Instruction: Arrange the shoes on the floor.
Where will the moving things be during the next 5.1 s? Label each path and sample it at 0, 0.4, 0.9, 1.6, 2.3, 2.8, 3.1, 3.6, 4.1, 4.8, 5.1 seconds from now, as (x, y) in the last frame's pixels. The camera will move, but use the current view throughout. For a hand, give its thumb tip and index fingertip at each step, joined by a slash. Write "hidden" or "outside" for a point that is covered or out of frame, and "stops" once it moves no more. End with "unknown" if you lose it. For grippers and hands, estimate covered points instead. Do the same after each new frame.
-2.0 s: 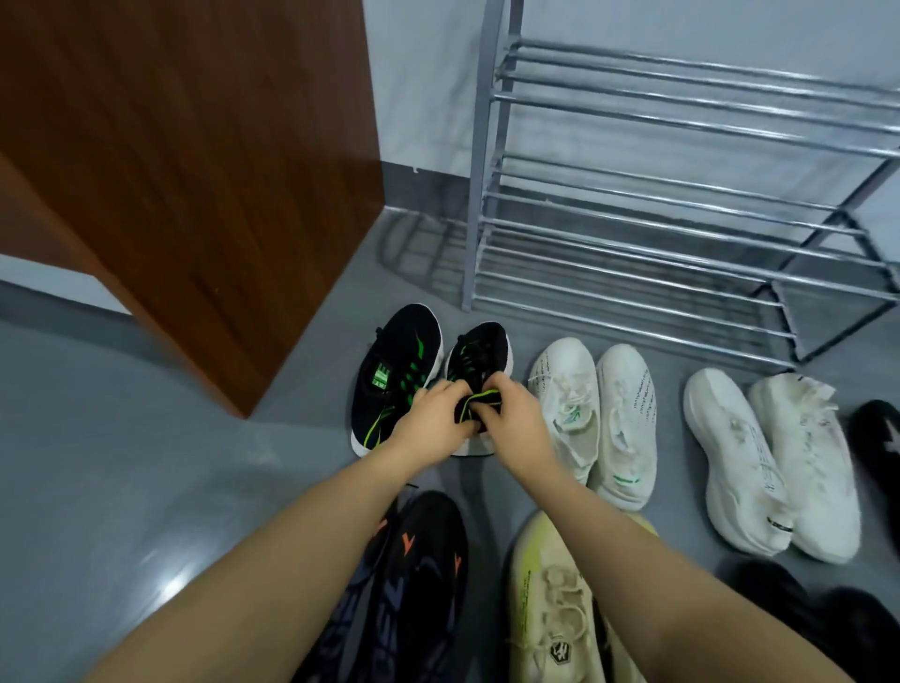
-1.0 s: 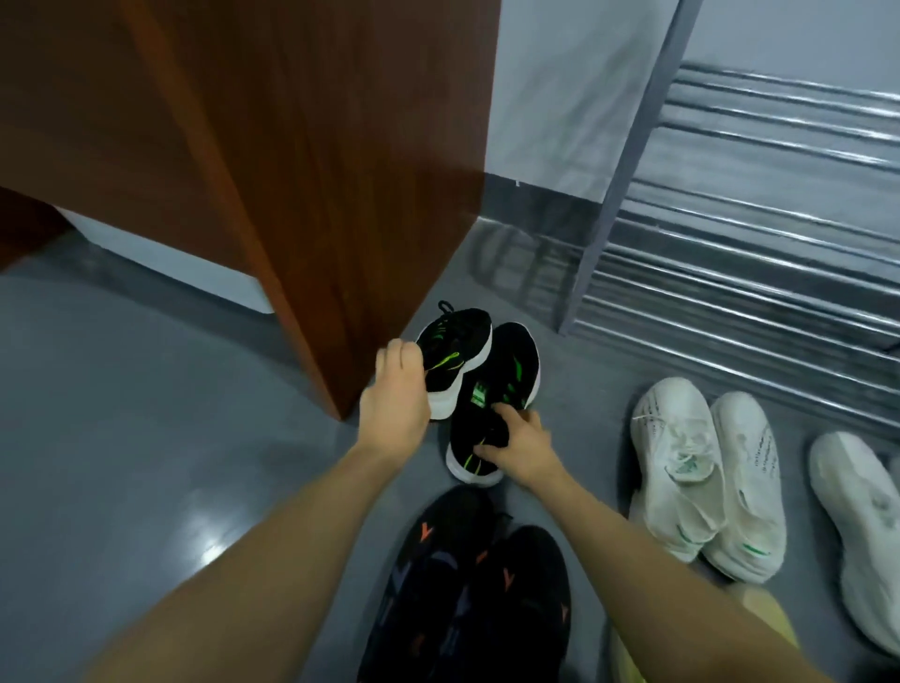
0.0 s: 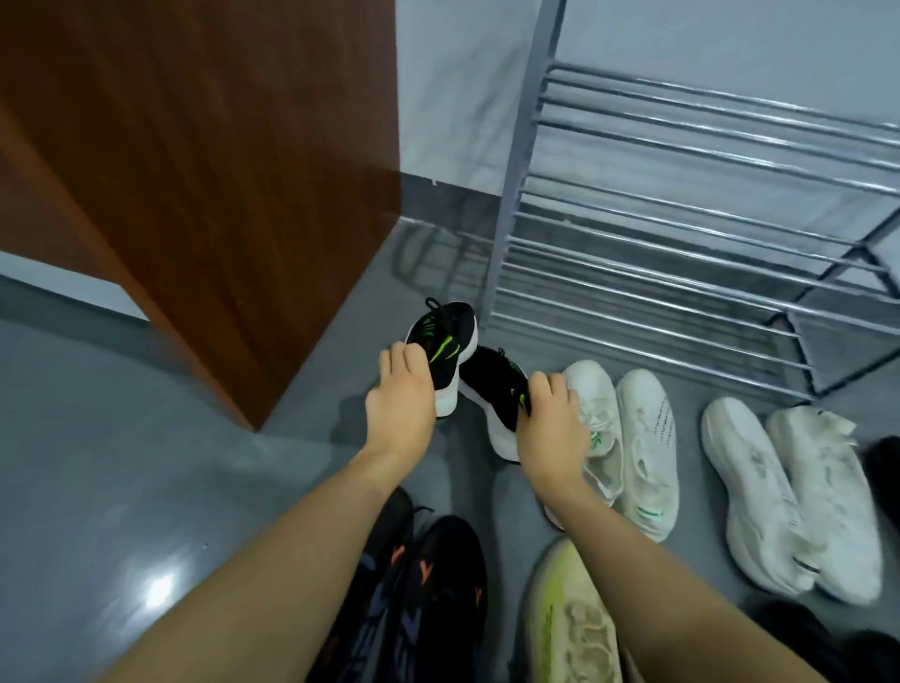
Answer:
black sneaker with green stripes: (440, 349) (434, 372) (420, 380) (426, 394) (416, 398) stops
black sneaker with green stripes: (499, 394) (493, 416) (492, 405) (493, 413) (485, 422) stops
white sneaker with green accents: (593, 420) (593, 420) (593, 420) (593, 420) (593, 420) (594, 435) (593, 436) (593, 433) (599, 445) stops
left hand: (409, 387)/(413, 367) (400, 420)/(401, 393) (382, 429)/(391, 399) (392, 450)/(416, 425) (533, 451)/(540, 431) (590, 523)/(599, 482) (584, 498)/(604, 477) (647, 507)/(646, 466) (771, 518)/(761, 483) (777, 543)/(765, 534) (787, 530)/(785, 486)
right hand: (531, 401)/(532, 392) (508, 454)/(509, 421) (504, 422)/(508, 413) (486, 460)/(475, 431) (579, 449)/(580, 464) (641, 523)/(645, 486) (643, 522)/(643, 497) (648, 532)/(659, 492) (835, 527)/(822, 502) (819, 513)/(826, 506) (862, 525)/(850, 506)

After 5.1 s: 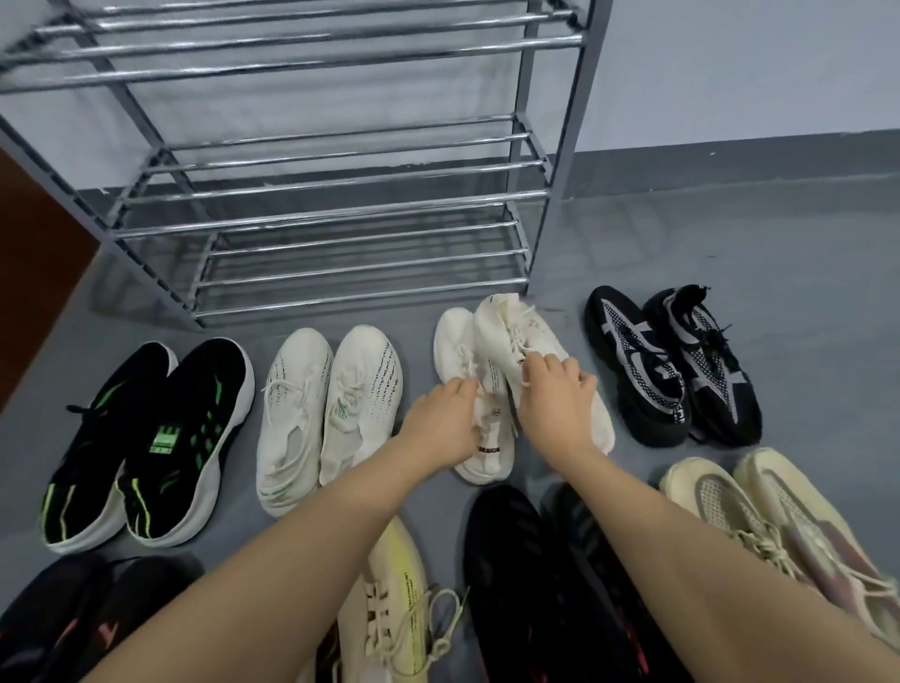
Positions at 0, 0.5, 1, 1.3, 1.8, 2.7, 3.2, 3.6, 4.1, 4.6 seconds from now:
white sneaker with black lettering: (468, 387) (468, 387) (468, 387) (477, 386) (474, 384) (525, 367) (535, 375) (532, 375) (542, 381) (542, 381)
white sneaker with black lettering: (537, 366) (450, 345) (406, 356) (387, 386) (379, 385) (461, 376) (461, 376) (465, 378) (476, 386) (476, 386)
left hand: (474, 421)/(476, 379) (427, 381)/(415, 351) (389, 386)/(376, 370) (385, 417)/(384, 394) (359, 442)/(388, 411) (495, 464)/(496, 408) (495, 449)/(496, 411) (509, 452)/(498, 390) (469, 363)/(461, 341) unknown
right hand: (537, 387)/(530, 373) (486, 377)/(460, 361) (441, 394)/(468, 351) (477, 459)/(486, 425) (489, 423)/(486, 419) (545, 427)/(537, 420) (564, 437)/(549, 428) (540, 434)/(550, 413) (559, 355)/(563, 344) unknown

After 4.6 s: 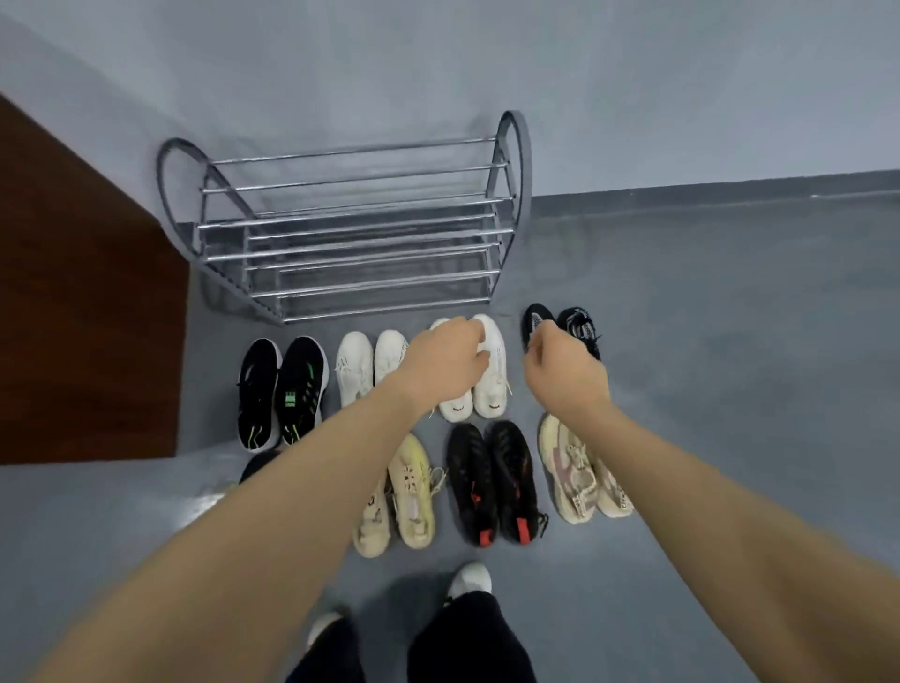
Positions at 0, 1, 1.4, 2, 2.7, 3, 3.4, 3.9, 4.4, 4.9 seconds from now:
black and grey mesh sneaker: (536, 323) (536, 323) (536, 323) (536, 323) (536, 323) (536, 323) (536, 323) (544, 370) (551, 352) (588, 332)
black and grey mesh sneaker: (579, 331) (579, 331) (579, 331) (579, 331) (581, 357) (591, 350) (578, 352) (531, 347) (524, 354) (545, 346)
left hand: (483, 343)/(477, 330) (699, 249)/(669, 254) (716, 258)/(689, 259) (584, 345)/(576, 339) (583, 363)/(584, 343) (596, 350)/(598, 325) (581, 340)/(581, 334) (517, 352)/(515, 347) (512, 357)/(512, 354) (535, 346)/(533, 344)
right hand: (540, 346)/(538, 345) (818, 220)/(798, 232) (793, 248)/(784, 256) (611, 347)/(613, 342) (603, 366)/(603, 361) (620, 351)/(618, 344) (615, 359)/(611, 347) (559, 368)/(556, 353) (571, 378)/(569, 373) (595, 360)/(595, 359)

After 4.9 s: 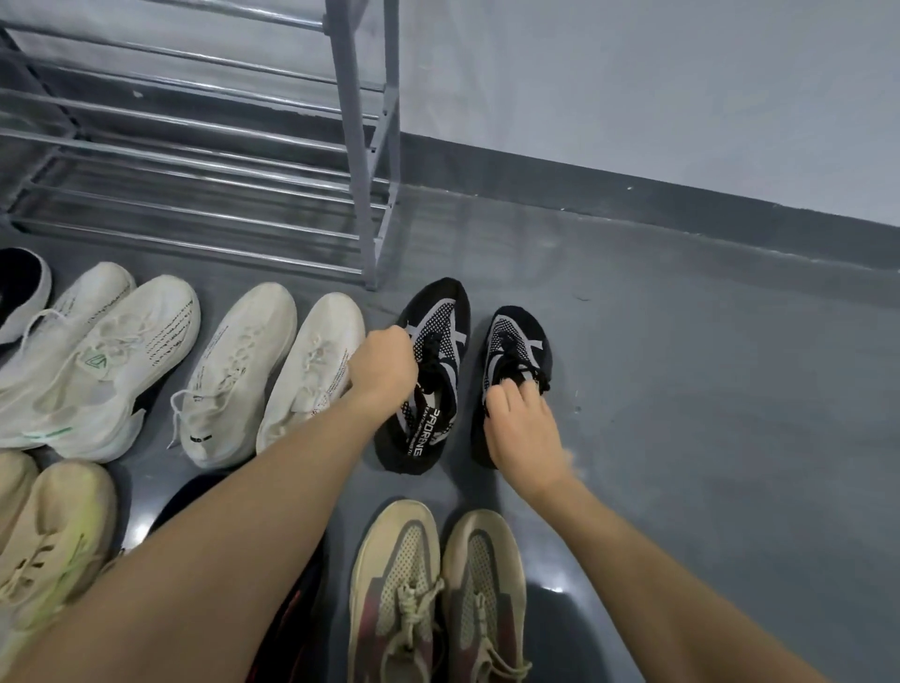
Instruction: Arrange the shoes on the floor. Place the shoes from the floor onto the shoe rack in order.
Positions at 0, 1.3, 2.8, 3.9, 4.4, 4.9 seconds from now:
black and grey mesh sneaker: (512, 369) (494, 387) (262, 286) (350, 190) stops
black and grey mesh sneaker: (425, 372) (428, 373) (178, 274) (294, 189) stops
left hand: (390, 354)/(393, 354) (409, 439)/(435, 411) (191, 334)/(212, 309) (271, 255)/(295, 219) (283, 246)/(306, 208) (279, 270)/(277, 195)
right hand: (501, 414)/(495, 408) (489, 478)/(470, 440) (273, 373)/(263, 336) (338, 259)/(322, 236) (353, 259)/(337, 226) (345, 271)/(334, 214)

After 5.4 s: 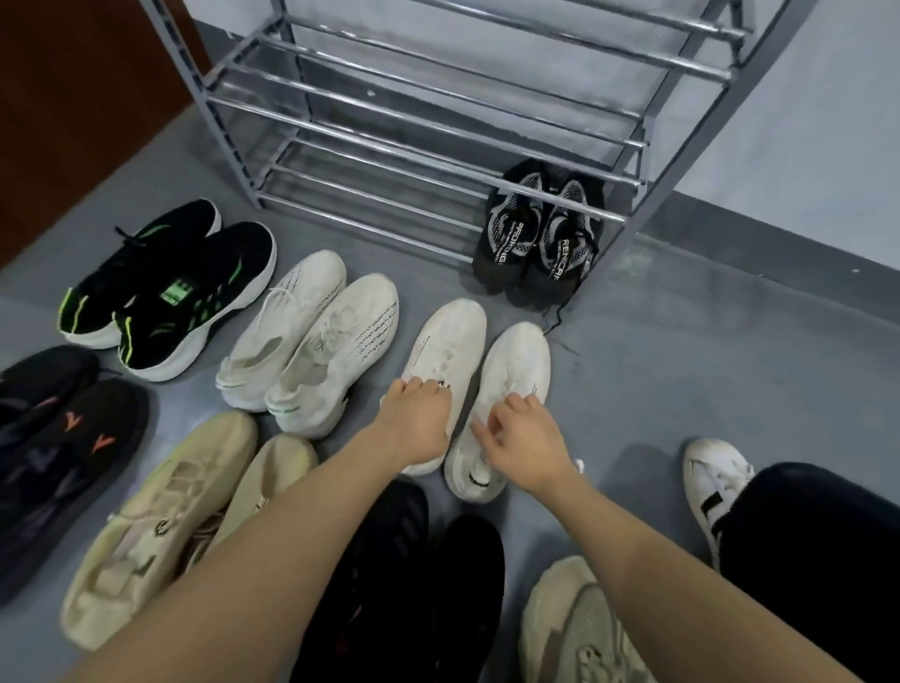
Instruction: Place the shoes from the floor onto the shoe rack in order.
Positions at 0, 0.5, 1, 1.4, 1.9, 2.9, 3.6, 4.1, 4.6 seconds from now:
white sneaker with black lettering: (503, 394) (510, 392) (514, 390) (517, 387) (497, 364) (434, 245) (455, 195) stops
white sneaker with black lettering: (440, 369) (444, 370) (446, 374) (446, 373) (423, 364) (367, 236) (399, 192) (400, 182) (400, 181)
left hand: (435, 416)/(441, 392) (423, 445)/(446, 428) (440, 461)/(459, 429) (433, 456)/(459, 423) (418, 435)/(439, 397) (376, 292)/(383, 255) (391, 247)/(413, 219) (385, 232)/(401, 206) (399, 236)/(410, 208)
right hand: (477, 416)/(498, 427) (504, 482)/(513, 472) (503, 466)/(496, 450) (506, 489)/(498, 441) (496, 461)/(481, 438) (434, 294)/(424, 274) (451, 247)/(443, 225) (434, 242)/(440, 214) (427, 254)/(426, 216)

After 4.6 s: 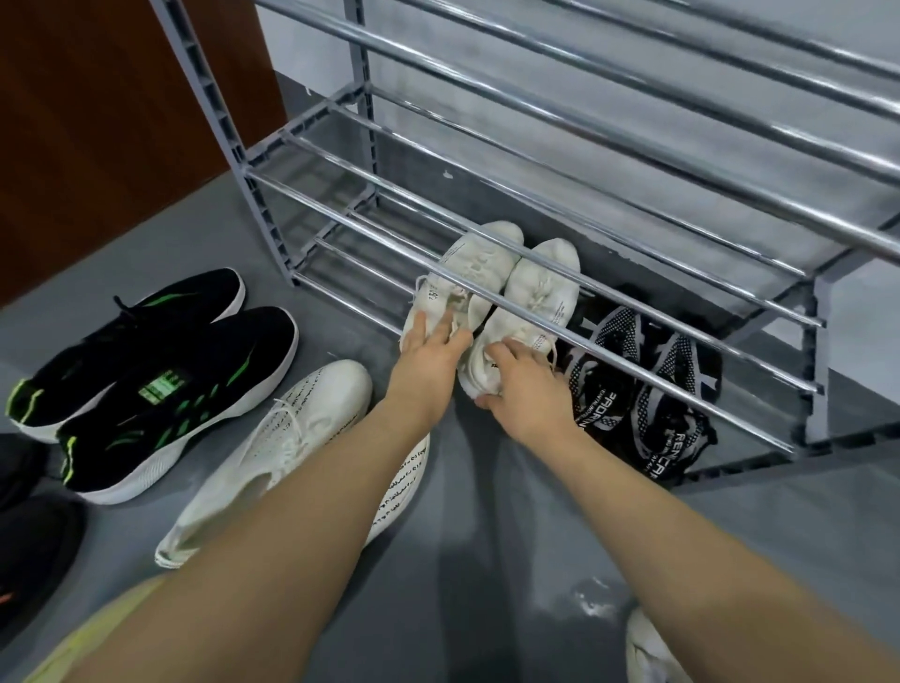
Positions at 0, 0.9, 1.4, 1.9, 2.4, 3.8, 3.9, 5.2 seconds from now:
white sneaker with green accents: (267, 453) (267, 453) (293, 433) (306, 463) (313, 462) (269, 313) (280, 305) (348, 226)
white sneaker with green accents: (398, 486) (398, 486) (373, 476) (405, 480) (415, 474) (364, 335) (372, 327) (408, 262)
left hand: (447, 365)/(468, 328) (321, 475)/(348, 413) (222, 566)/(230, 492) (273, 570)/(303, 536) outside/(290, 592) (144, 508)/(209, 462) (150, 482)/(215, 446) (271, 288)/(311, 287)
right hand: (478, 395)/(485, 343) (388, 521)/(397, 462) (233, 622)/(260, 569) (364, 617)/(365, 571) outside/(396, 603) (304, 465)/(305, 415) (305, 455)/(305, 408) (365, 352)/(373, 313)

